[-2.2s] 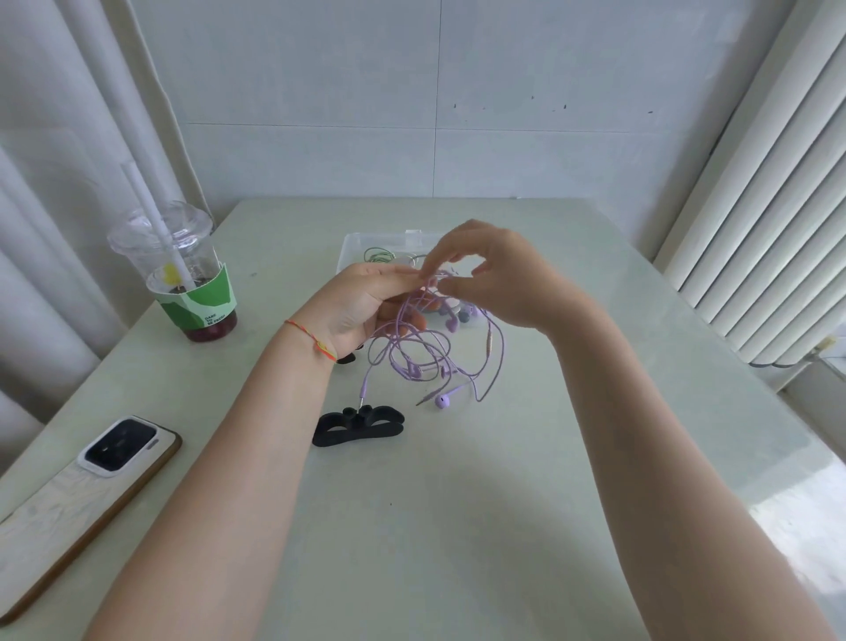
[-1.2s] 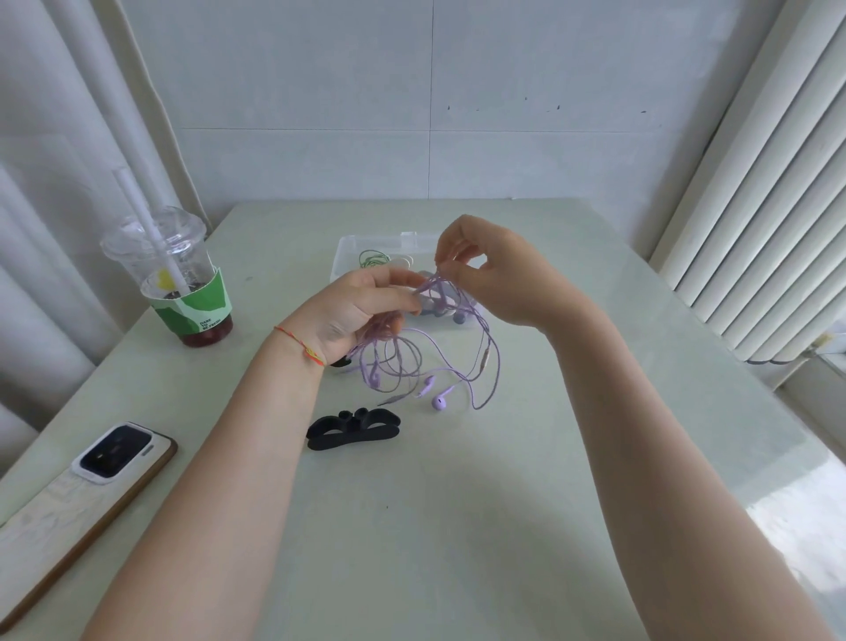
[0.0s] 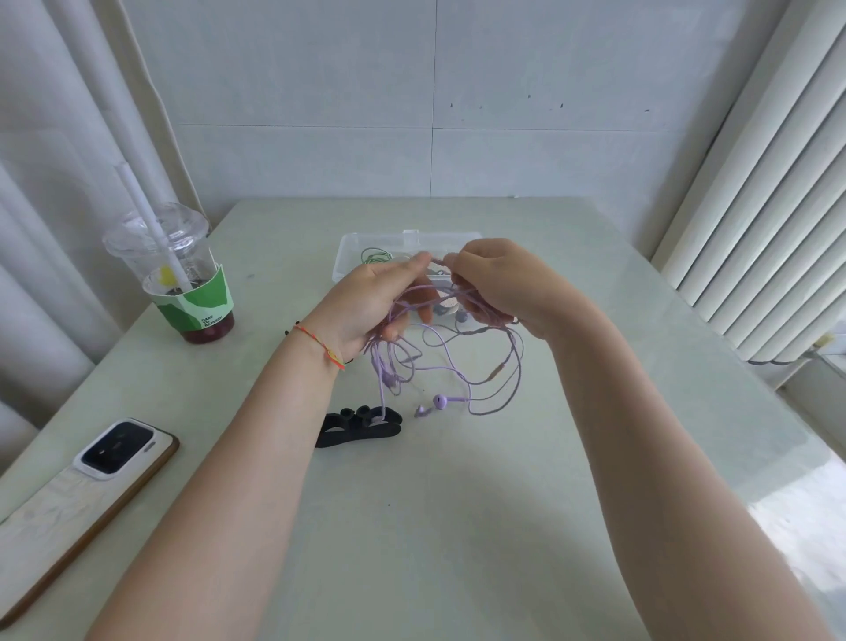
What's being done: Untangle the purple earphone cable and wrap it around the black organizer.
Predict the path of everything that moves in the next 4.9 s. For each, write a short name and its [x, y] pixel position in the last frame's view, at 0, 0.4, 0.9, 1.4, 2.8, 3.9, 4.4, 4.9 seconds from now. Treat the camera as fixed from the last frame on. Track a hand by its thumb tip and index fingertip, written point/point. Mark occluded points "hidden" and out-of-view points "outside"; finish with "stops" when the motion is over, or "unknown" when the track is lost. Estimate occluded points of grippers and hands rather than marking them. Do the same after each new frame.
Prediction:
purple wired earphones: [443, 346] [427, 357] [473, 366] [451, 369] [445, 349] [419, 384] [452, 338] [436, 327]
left hand: [427, 252]/[433, 300] [419, 292]/[414, 300] [402, 316]/[398, 319] [453, 325]/[455, 325] [396, 232]/[400, 258] [414, 295]/[426, 293] [432, 298]/[434, 303] [421, 279]/[425, 299]
right hand: [451, 263]/[458, 284] [461, 298]/[458, 301] [461, 249]/[459, 260] [474, 212]/[469, 230] [426, 321]/[435, 321] [422, 380]/[426, 376] [459, 253]/[465, 282] [434, 269]/[453, 293]

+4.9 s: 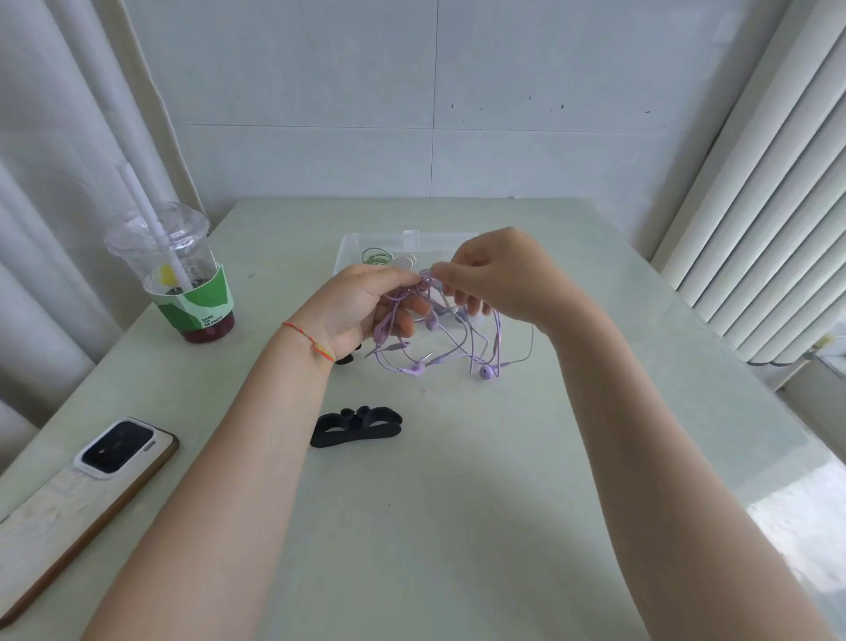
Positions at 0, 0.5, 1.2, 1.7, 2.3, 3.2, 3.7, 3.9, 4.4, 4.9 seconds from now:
purple wired earphones: [436, 328] [438, 328] [434, 308] [421, 323] [427, 331] [431, 344] [428, 341] [418, 328] [422, 334] [405, 352]
left hand: [421, 280]/[425, 299] [422, 273]/[423, 291] [392, 274]/[398, 292] [394, 280]/[400, 292] [423, 288]/[425, 307] [434, 295]/[441, 302] [436, 293]/[445, 304] [408, 261]/[422, 270] [403, 266]/[410, 276] [392, 327]/[390, 318]
right hand: [434, 269]/[453, 293] [419, 281]/[437, 298] [493, 242]/[479, 223] [459, 339]/[463, 356] [465, 268]/[466, 275] [441, 283]/[444, 293] [443, 284]/[439, 286] [464, 275]/[448, 275] [425, 304]/[437, 305] [501, 244]/[493, 250]

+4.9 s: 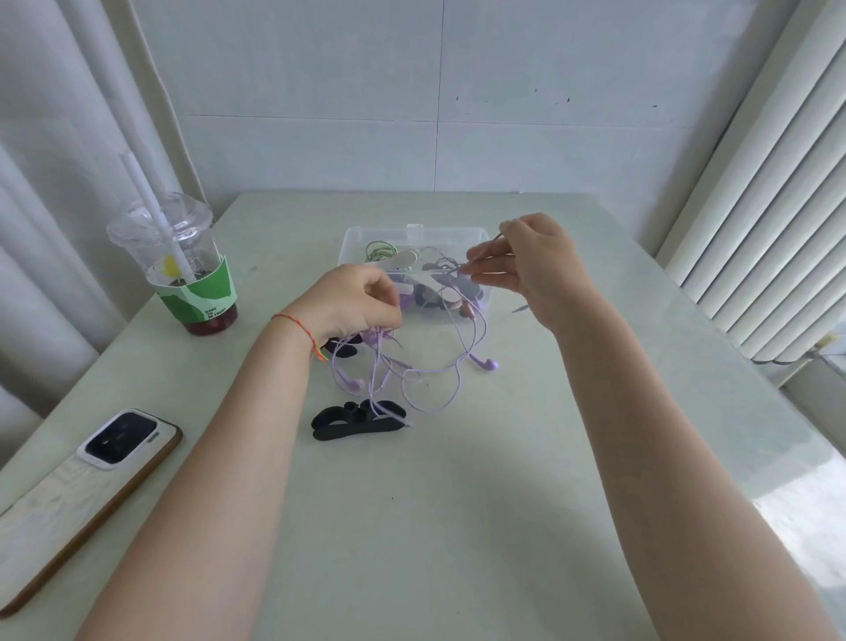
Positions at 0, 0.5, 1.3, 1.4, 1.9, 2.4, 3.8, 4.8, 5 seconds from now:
purple wired earphones: [410, 346] [426, 352] [426, 347] [426, 348] [428, 350] [422, 346] [422, 340] [419, 340] [425, 337]
left hand: [397, 321]/[395, 312] [447, 265]/[462, 288] [414, 263]/[431, 272] [422, 264]/[439, 268] [441, 272]/[439, 270] [420, 276]/[412, 275] [394, 286]/[399, 278] [377, 240]/[374, 220] [405, 257]/[381, 235]
right hand: [507, 239]/[499, 244] [472, 230]/[475, 237] [460, 339]/[474, 344] [451, 313]/[472, 309] [455, 276]/[461, 275] [458, 282]/[462, 287] [508, 234]/[502, 234] [466, 320]/[456, 330] [451, 290]/[454, 303]

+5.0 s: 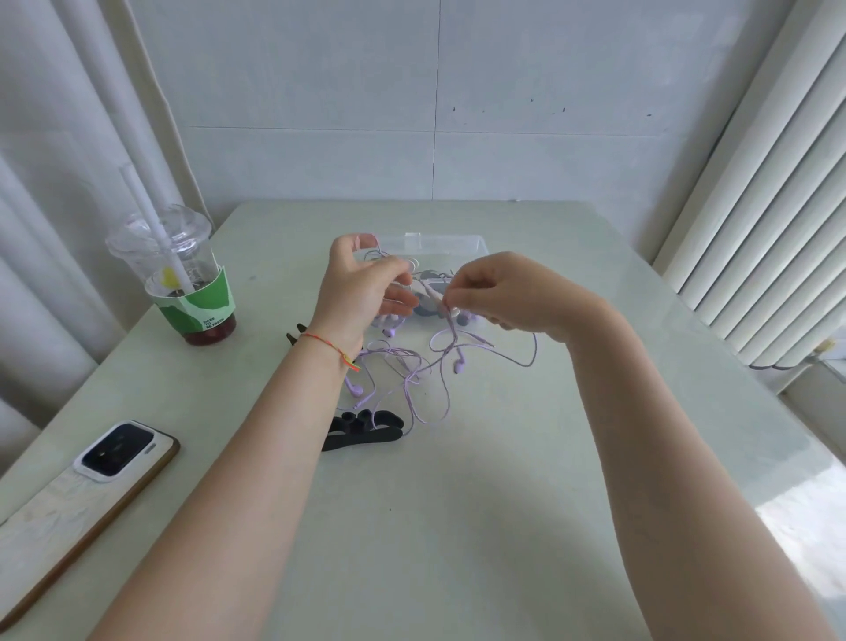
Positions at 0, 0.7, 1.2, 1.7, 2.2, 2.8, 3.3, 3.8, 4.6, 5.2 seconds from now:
purple wired earphones: [423, 346] [443, 335] [425, 332] [436, 331] [419, 342] [421, 366] [421, 341] [438, 342] [446, 341] [451, 341]
left hand: [402, 267]/[378, 244] [443, 272]/[441, 274] [358, 265]/[371, 245] [392, 316]/[405, 306] [430, 314]/[430, 321] [444, 309]/[435, 321] [382, 246]/[385, 258] [387, 248]/[395, 251] [424, 286]/[427, 296] [416, 292]/[410, 299]
right hand: [448, 299]/[451, 312] [474, 244]/[482, 263] [496, 273]/[499, 283] [536, 222]/[526, 223] [573, 213]/[557, 208] [441, 296]/[423, 296] [487, 299]/[480, 307] [477, 272]/[470, 279] [542, 234]/[517, 212] [473, 248]/[476, 256]

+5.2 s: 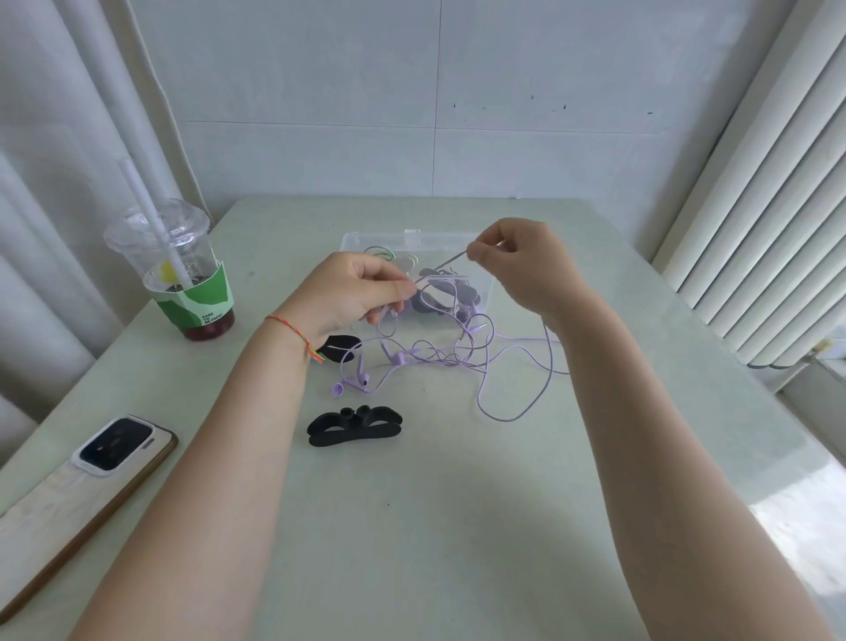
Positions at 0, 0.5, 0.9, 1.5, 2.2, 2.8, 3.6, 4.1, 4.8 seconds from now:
left hand: [414, 288]/[409, 295] [434, 309]/[419, 295] [428, 274]/[439, 291] [434, 271]/[439, 290] [433, 288]/[445, 319] [358, 264]/[362, 285] [395, 267]/[379, 295] [440, 274]/[440, 306] [432, 268]/[425, 292]
right hand: [471, 244]/[474, 253] [471, 236]/[463, 247] [474, 239]/[463, 247] [459, 251]/[437, 239] [472, 227]/[469, 235] [510, 251]/[511, 266] [475, 274]/[468, 292] [445, 278]/[448, 286] [442, 260]/[417, 255]

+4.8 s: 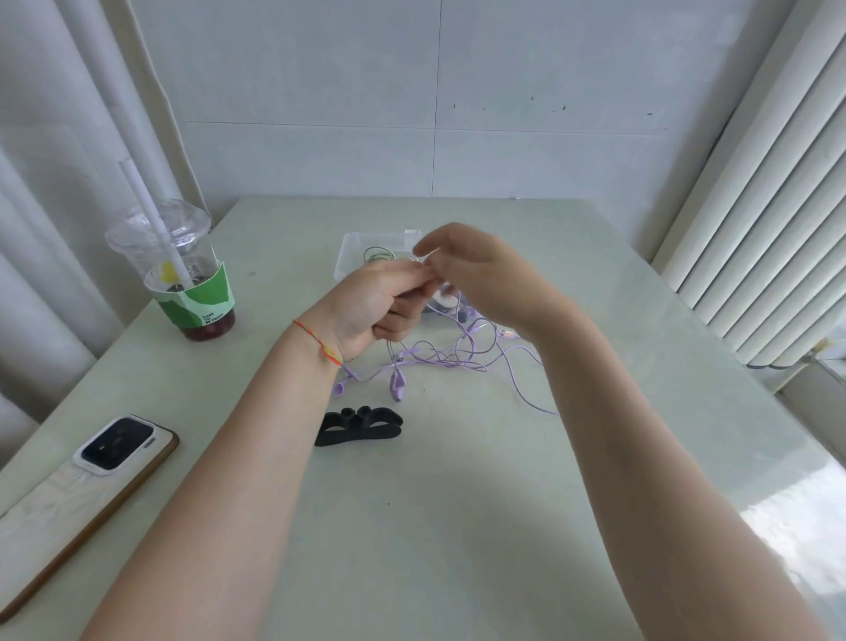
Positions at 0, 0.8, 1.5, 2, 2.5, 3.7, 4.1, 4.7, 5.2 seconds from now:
purple wired earphones: [447, 344] [450, 335] [434, 341] [436, 340] [451, 334] [431, 336] [445, 330] [442, 322] [415, 315]
left hand: [433, 269]/[425, 292] [438, 274]/[462, 280] [398, 236]/[414, 225] [399, 275]/[418, 272] [435, 261]/[451, 270] [406, 263]/[418, 264] [433, 270]/[445, 300] [421, 247]/[452, 251] [402, 247]/[412, 224]
right hand: [442, 260]/[418, 256] [483, 244]/[474, 250] [415, 304]/[417, 322] [422, 287]/[424, 300] [446, 246]/[444, 259] [420, 286]/[419, 300] [458, 257]/[442, 255] [459, 250]/[444, 254] [412, 310]/[441, 331]

